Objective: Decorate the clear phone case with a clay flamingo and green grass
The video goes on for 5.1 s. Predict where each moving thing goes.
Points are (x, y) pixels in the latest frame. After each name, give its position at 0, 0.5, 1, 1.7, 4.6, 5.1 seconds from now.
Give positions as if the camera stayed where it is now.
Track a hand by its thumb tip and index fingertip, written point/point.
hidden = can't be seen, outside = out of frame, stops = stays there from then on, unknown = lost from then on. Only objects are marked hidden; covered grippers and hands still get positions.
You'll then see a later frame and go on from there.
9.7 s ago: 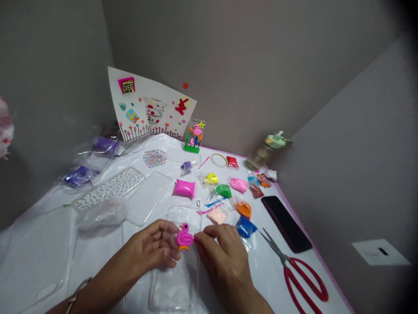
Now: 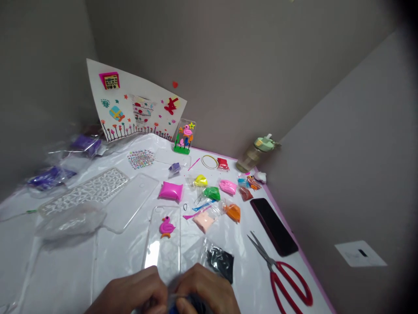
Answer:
bag of blue clay: (175, 305) (253, 255) stops
bag of green clay: (212, 194) (212, 194) (207, 216) (177, 286) (240, 230) (240, 230)
right hand: (175, 301)/(174, 306) (233, 213)/(227, 211) (207, 219)/(198, 210) (179, 284)/(180, 287) unknown

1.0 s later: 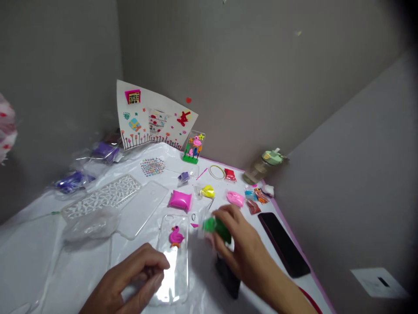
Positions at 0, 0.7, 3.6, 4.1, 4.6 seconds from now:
bag of green clay: (217, 229) (190, 299) (251, 246) stops
right hand: (217, 232)/(209, 222) (192, 297)/(191, 300) unknown

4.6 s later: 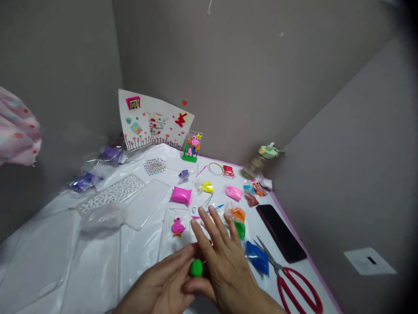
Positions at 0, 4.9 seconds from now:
piece of green clay: (197, 268) outside
left hand: (197, 246)/(215, 239) outside
right hand: (182, 290)/(192, 224) outside

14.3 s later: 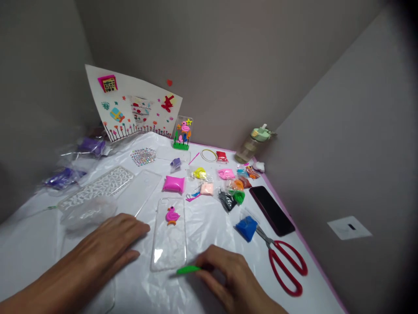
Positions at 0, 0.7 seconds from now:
piece of green clay: (189, 270) (163, 255)
left hand: (136, 248)/(146, 229) (152, 257)/(157, 261)
right hand: (197, 272)/(194, 272) (170, 255)/(167, 258)

